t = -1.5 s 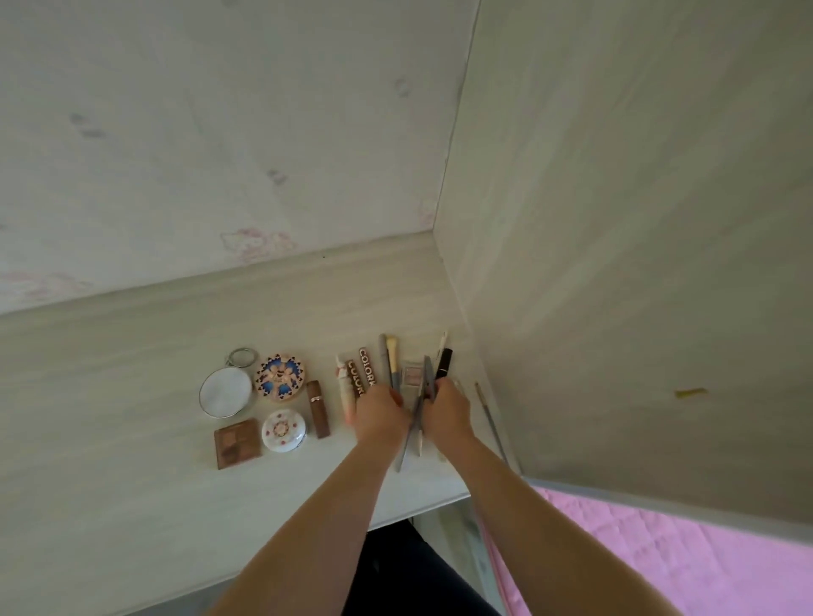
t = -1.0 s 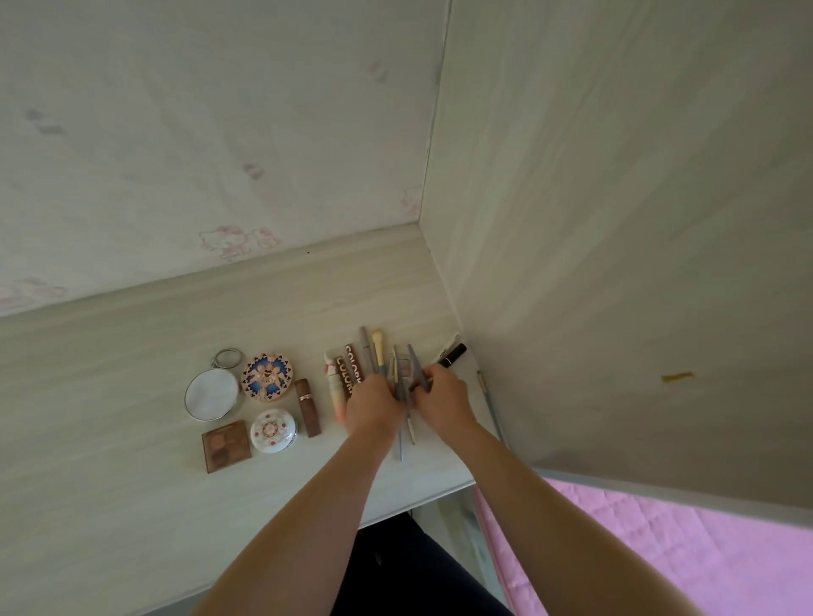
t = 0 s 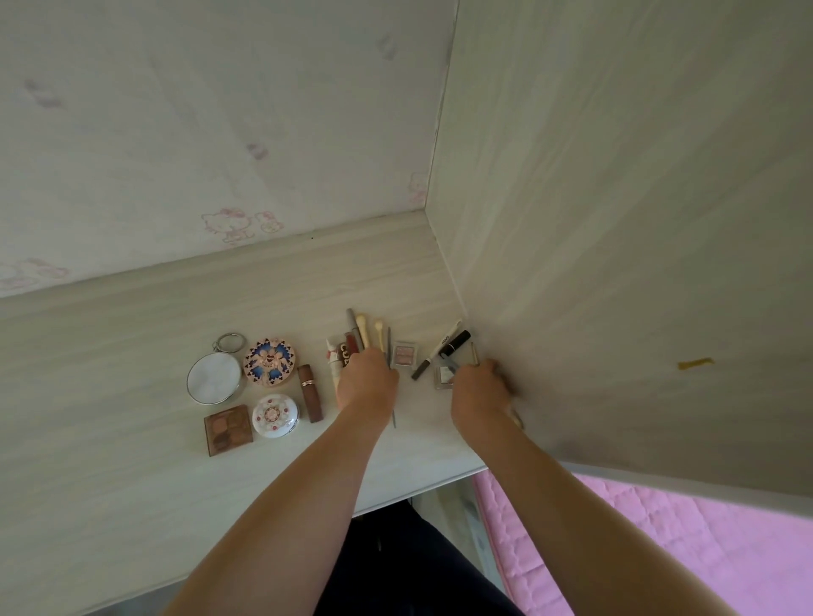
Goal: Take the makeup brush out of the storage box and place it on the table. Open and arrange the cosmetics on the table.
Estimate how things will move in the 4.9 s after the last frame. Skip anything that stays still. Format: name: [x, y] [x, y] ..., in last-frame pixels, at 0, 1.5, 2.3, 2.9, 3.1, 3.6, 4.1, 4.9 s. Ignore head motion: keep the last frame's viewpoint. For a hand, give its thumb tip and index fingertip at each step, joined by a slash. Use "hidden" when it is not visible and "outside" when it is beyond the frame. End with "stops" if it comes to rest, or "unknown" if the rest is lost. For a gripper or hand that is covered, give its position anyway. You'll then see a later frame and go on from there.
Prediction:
round silver compact with white lid: [213, 378] [213, 378] [203, 379] [189, 378] [158, 387] outside outside outside
slim gray cosmetic pencil: [452, 368] [472, 396] [472, 396] [472, 396] [472, 396] [472, 396] hidden hidden
left hand: [384, 371]/[381, 371] [188, 384]/[193, 368] [208, 405]/[204, 352] [184, 406]/[180, 349] [155, 403]/[152, 354] outside outside outside
right hand: [477, 390]/[474, 374] [279, 382]/[278, 358] [200, 403]/[217, 347] [184, 398]/[200, 352] [142, 412]/[170, 359] outside outside outside

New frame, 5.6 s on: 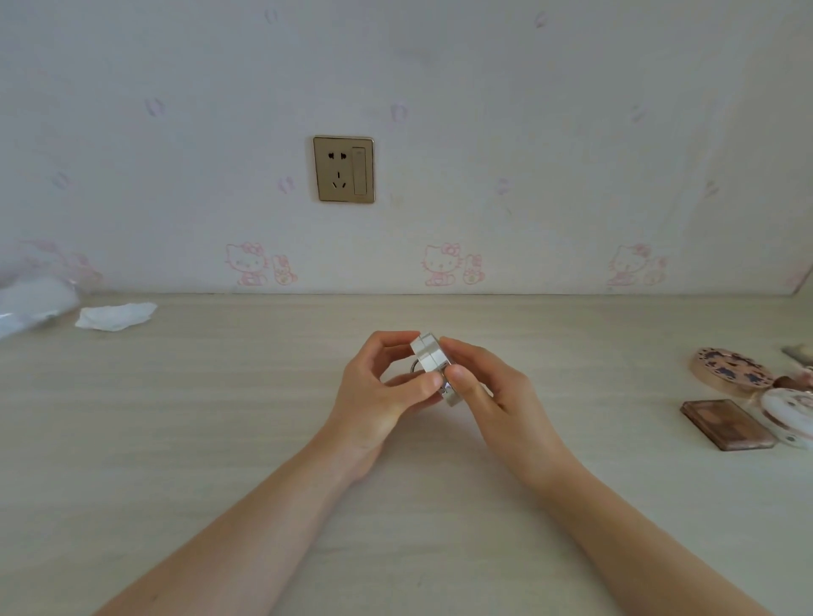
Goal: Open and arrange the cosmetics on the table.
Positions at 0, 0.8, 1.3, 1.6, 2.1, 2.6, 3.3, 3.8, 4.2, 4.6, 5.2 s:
round silver compact with white lid: [434, 366] [434, 369] [446, 367] [448, 368] [431, 382] [422, 391] [420, 371] stops
left hand: [442, 378]/[425, 339] [437, 380]/[425, 343] [442, 386]/[428, 344] [446, 393]/[432, 346] [443, 417]/[441, 359] [431, 431]/[404, 347] [429, 426]/[393, 334] [437, 411]/[385, 327] [432, 413]/[384, 333] [436, 422]/[393, 334] [431, 420]/[398, 344]
right hand: [450, 365]/[436, 341] [447, 377]/[431, 344] [470, 357]/[450, 336] [471, 357]/[449, 340] [447, 365]/[419, 352] [432, 381]/[412, 362] [422, 312]/[418, 337] [431, 316]/[420, 337] [426, 326]/[412, 339] [444, 362]/[443, 342] [431, 401]/[447, 325]

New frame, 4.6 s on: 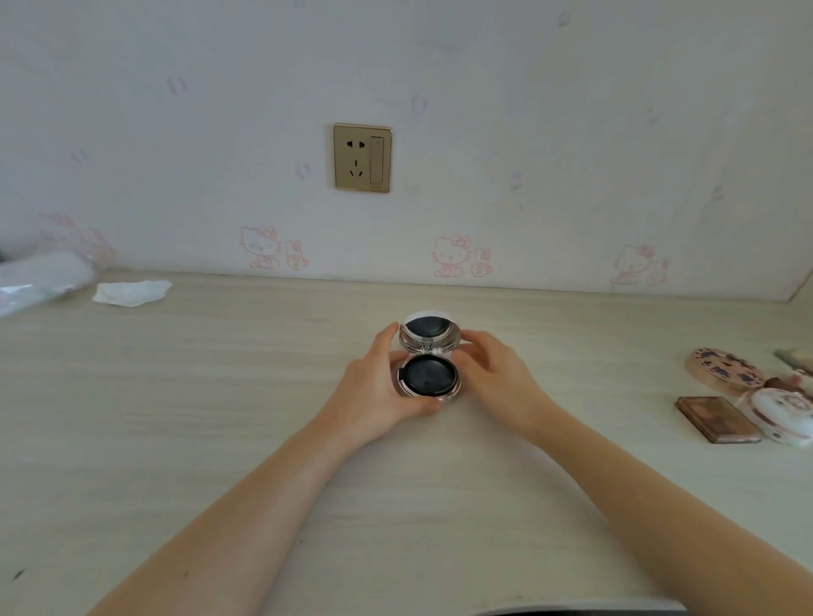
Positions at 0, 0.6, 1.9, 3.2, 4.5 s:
round silver compact with white lid: [428, 358] [429, 359] [400, 310] stops
rose-gold compact with blue patterned lid: [725, 371] [725, 371] [725, 371] [725, 371] [638, 302]
left hand: [445, 406]/[405, 321] [440, 404]/[410, 331] [409, 342]/[391, 292] [679, 372]/[667, 351] [640, 287]/[620, 269]
right hand: [453, 350]/[452, 331] [440, 387]/[458, 315] [410, 329]/[426, 279] [743, 361]/[747, 339] [651, 314]/[627, 302]

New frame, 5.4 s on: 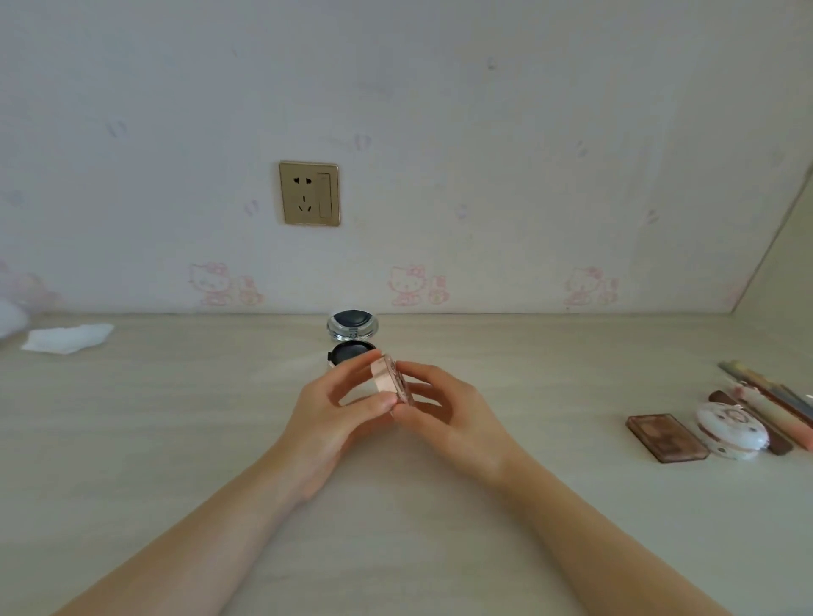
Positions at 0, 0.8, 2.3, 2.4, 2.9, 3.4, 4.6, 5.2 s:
rose-gold compact with blue patterned lid: [391, 381] [398, 401] [413, 409] [412, 408] [408, 400] [409, 401] [410, 364] [405, 340]
left hand: [398, 403]/[388, 355] [397, 430]/[391, 371] [427, 459]/[374, 358] [423, 457]/[373, 356] [418, 450]/[382, 364] [417, 449]/[376, 361] [415, 393]/[400, 380] [396, 360]/[394, 357]
right hand: [395, 405]/[394, 364] [413, 418]/[399, 366] [415, 356]/[419, 384] [412, 357]/[411, 379] [406, 346]/[407, 365] [408, 348]/[398, 364] [420, 396]/[413, 385] [417, 370]/[411, 355]

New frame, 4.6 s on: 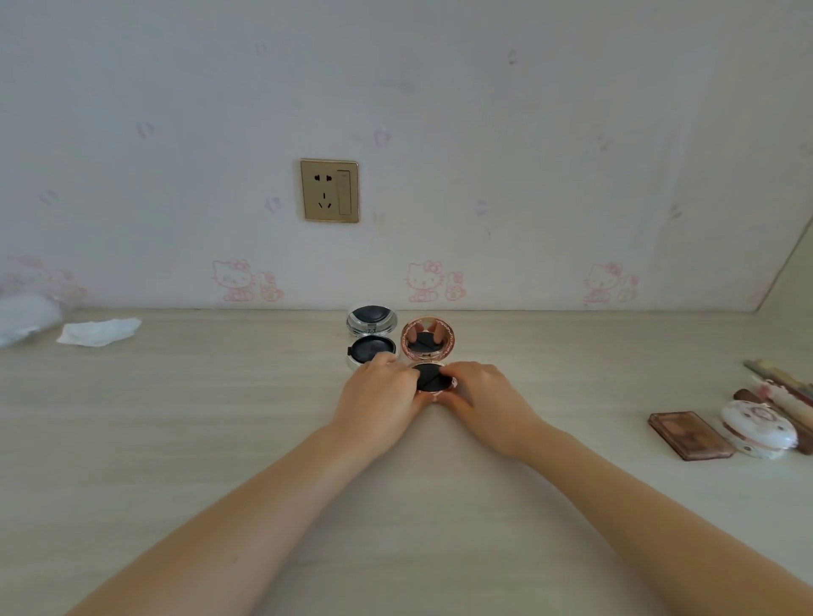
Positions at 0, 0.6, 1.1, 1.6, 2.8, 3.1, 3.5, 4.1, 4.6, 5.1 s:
rose-gold compact with blue patterned lid: [429, 358] [424, 335] stops
small ornate white compact: [757, 428] [757, 428] [757, 428] [757, 428] [762, 428] [761, 423] [752, 399] [616, 360] [466, 381] [434, 391]
left hand: [435, 386]/[420, 374] [415, 354]/[413, 351] [426, 358]/[415, 353] [428, 362]/[420, 353] [761, 455]/[717, 405] [770, 450]/[729, 411] [769, 428]/[720, 367] [633, 386]/[593, 342] [463, 391]/[469, 352] [445, 419]/[434, 367]
right hand: [439, 389]/[432, 378] [436, 363]/[429, 349] [437, 363]/[432, 347] [448, 366]/[439, 345] [762, 430]/[746, 399] [754, 424]/[742, 397] [748, 394]/[740, 372] [633, 355]/[621, 345] [476, 397]/[470, 348] [443, 406]/[438, 364]

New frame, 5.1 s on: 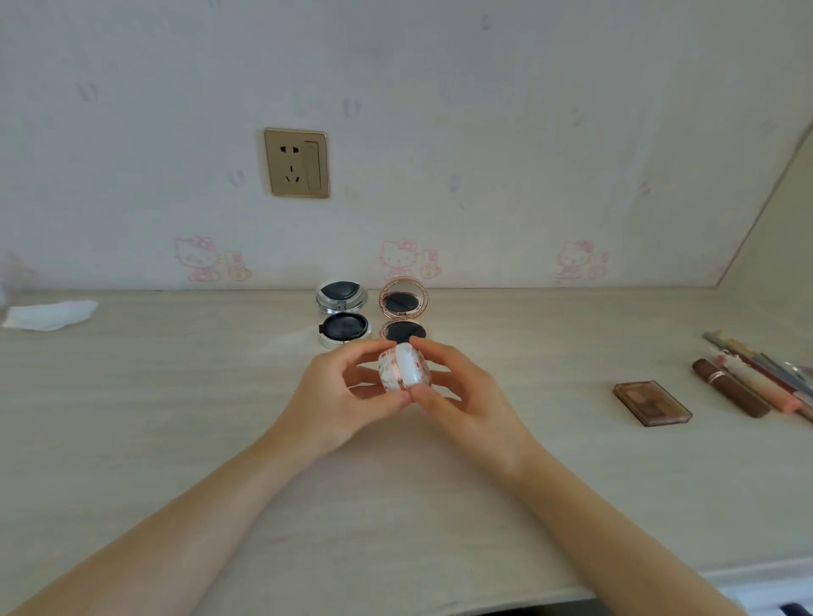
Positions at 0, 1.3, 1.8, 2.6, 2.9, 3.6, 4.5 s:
small ornate white compact: [404, 368] [411, 386] [439, 385] [482, 353] [478, 349] [469, 330] [457, 314]
left hand: [416, 396]/[405, 344] [411, 399]/[413, 352] [442, 422]/[432, 362] [495, 376]/[458, 339] [476, 367]/[460, 354] [462, 342]/[455, 335] [446, 358]/[443, 344]
right hand: [414, 383]/[409, 342] [410, 407]/[408, 354] [443, 410]/[422, 355] [480, 334]/[469, 317] [471, 327]/[476, 330] [464, 300]/[453, 298] [451, 288]/[438, 287]

